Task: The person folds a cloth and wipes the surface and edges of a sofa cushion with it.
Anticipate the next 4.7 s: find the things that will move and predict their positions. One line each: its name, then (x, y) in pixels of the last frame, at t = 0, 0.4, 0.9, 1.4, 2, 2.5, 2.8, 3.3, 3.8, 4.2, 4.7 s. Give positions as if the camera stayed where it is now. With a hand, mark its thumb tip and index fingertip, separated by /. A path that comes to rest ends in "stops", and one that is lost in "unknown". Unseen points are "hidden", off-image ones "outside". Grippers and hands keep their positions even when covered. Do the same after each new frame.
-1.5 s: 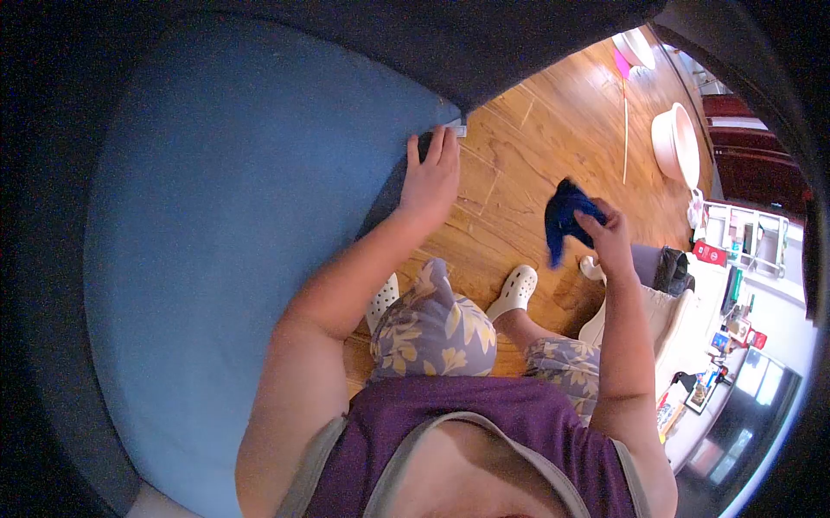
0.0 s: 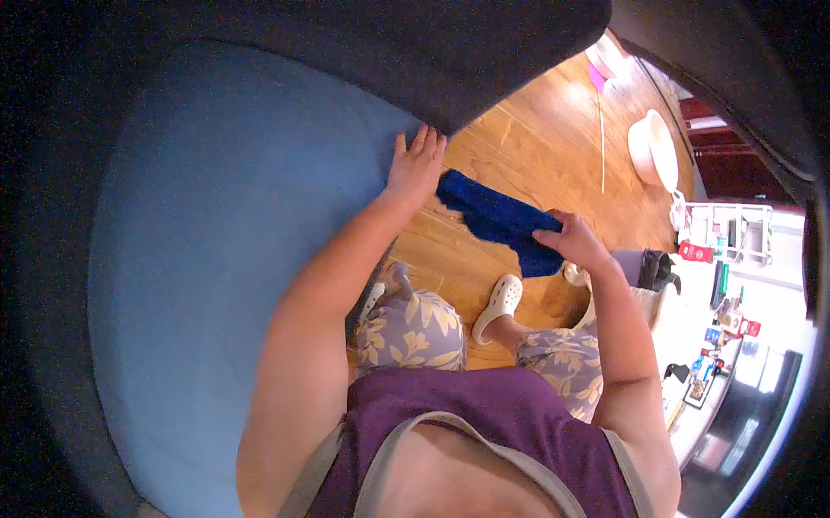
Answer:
dark blue cloth: (501, 220) (522, 241) (329, 256) (118, 399) (101, 379) (70, 284) (77, 199) (84, 185) (100, 192) (102, 151) (109, 118)
left hand: (439, 164)/(440, 138) (463, 156)/(448, 140) (322, 237)/(315, 195) (108, 390)/(110, 407) (98, 358)/(98, 372) (76, 255)/(70, 264) (93, 146)/(82, 150) (87, 191)/(80, 182) (108, 141)/(103, 145) (122, 102)/(117, 104) (135, 78)/(136, 74)
right hand: (537, 235)/(539, 228) (536, 230)/(528, 218) (366, 287)/(340, 194) (334, 180)/(329, 137) (334, 236)/(327, 180) (290, 258)/(284, 196) unknown

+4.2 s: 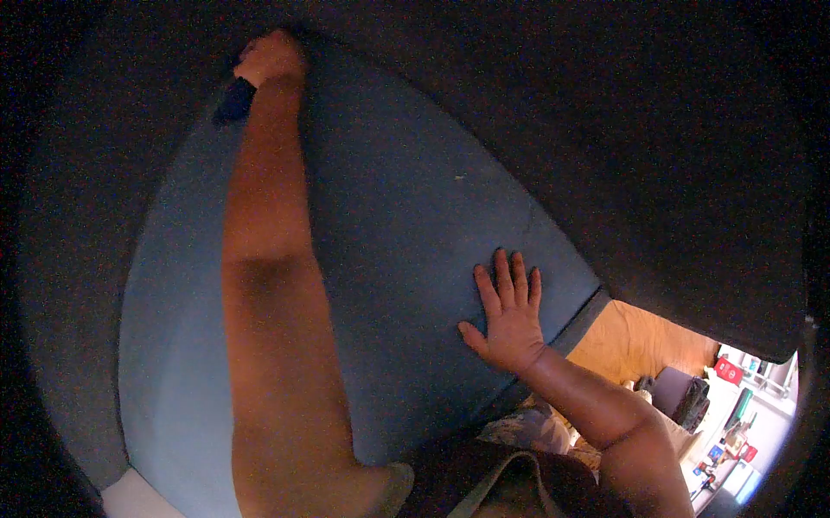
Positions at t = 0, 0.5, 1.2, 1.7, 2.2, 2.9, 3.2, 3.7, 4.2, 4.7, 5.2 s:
dark blue cloth: (237, 95) (255, 55) (272, 77) (446, 177) (396, 88) (506, 202) (352, 153) (501, 228) (305, 109) (389, 125) (382, 120)
left hand: (284, 45)/(273, 44) (306, 23)/(306, 18) (302, 62)/(297, 55) (446, 210)/(463, 196) (442, 117)/(442, 106) (527, 247)/(535, 217) (397, 166)/(389, 147) (521, 257)/(547, 248) (316, 107)/(322, 91) (398, 132)/(414, 117) (394, 127)/(401, 120)
right hand: (461, 326)/(480, 267) (451, 312)/(468, 250) (457, 310)/(472, 256) (405, 282)/(418, 229) (394, 207)/(409, 157) (591, 427)/(598, 399) (562, 451)/(569, 432) (547, 448)/(551, 428) (563, 411)/(567, 392) (564, 388)/(566, 372) (561, 385)/(565, 369)

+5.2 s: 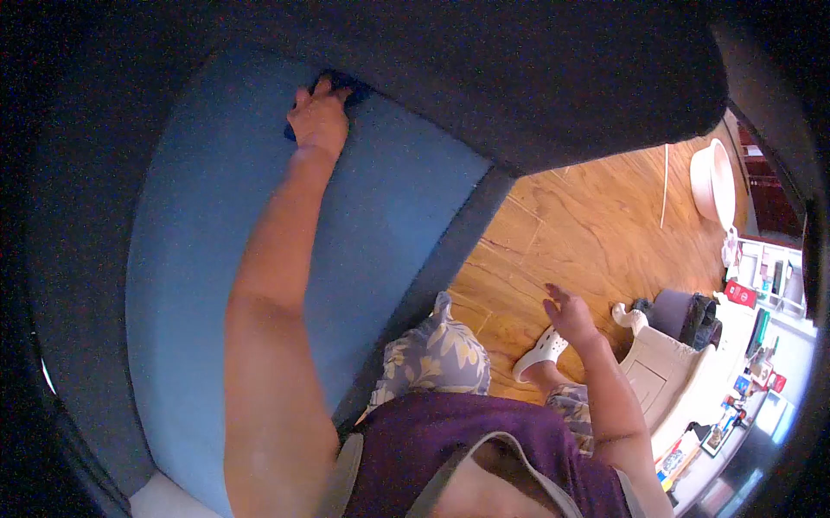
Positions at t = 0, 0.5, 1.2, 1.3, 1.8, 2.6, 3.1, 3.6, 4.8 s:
dark blue cloth: (331, 97) (380, 115) (477, 167) (331, 134) (567, 294) (538, 286) (606, 316) (606, 440) (650, 412)
left hand: (341, 100)/(347, 94) (368, 132)/(385, 116) (447, 190)/(471, 166) (324, 166)/(330, 134) (551, 299)/(577, 295) (535, 249)/(551, 265) (545, 252)/(537, 252) (666, 404)/(662, 377) (603, 413)/(630, 391)
right hand: (547, 302)/(548, 286) (531, 305)/(529, 288) (540, 331)/(540, 317) (552, 330)/(553, 317) (501, 316)/(498, 298) (579, 301)/(563, 281) (674, 347)/(665, 338) (661, 440)/(661, 415) (718, 404)/(717, 384)

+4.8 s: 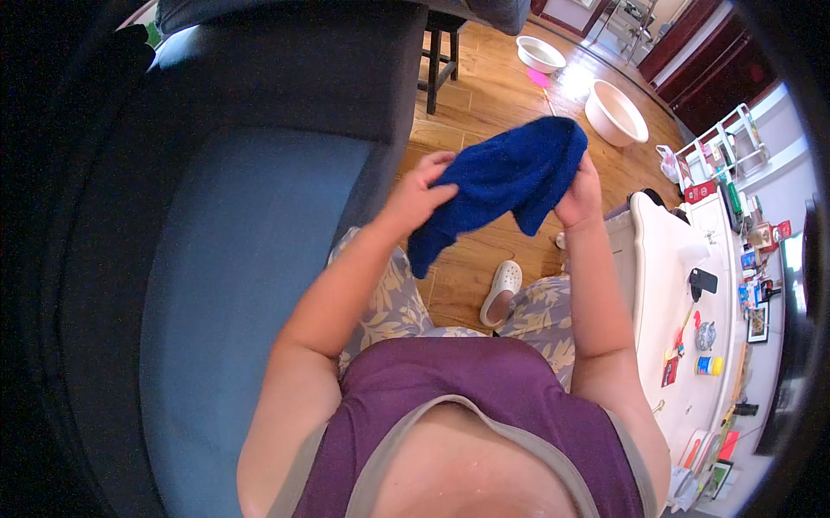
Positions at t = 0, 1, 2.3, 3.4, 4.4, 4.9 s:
dark blue cloth: (503, 179) (370, 168) (154, 393) (107, 340) (133, 271) (163, 172)
left hand: (453, 191)/(462, 170) (375, 178)/(350, 160) (154, 387)/(147, 394) (107, 326)/(103, 336) (136, 258)/(133, 264) (175, 151)/(174, 150)
right hand: (571, 141)/(542, 128) (384, 160)/(383, 139) (274, 258)/(253, 229) (215, 267)/(202, 241) (286, 188)/(279, 167) (274, 199)/(266, 176)

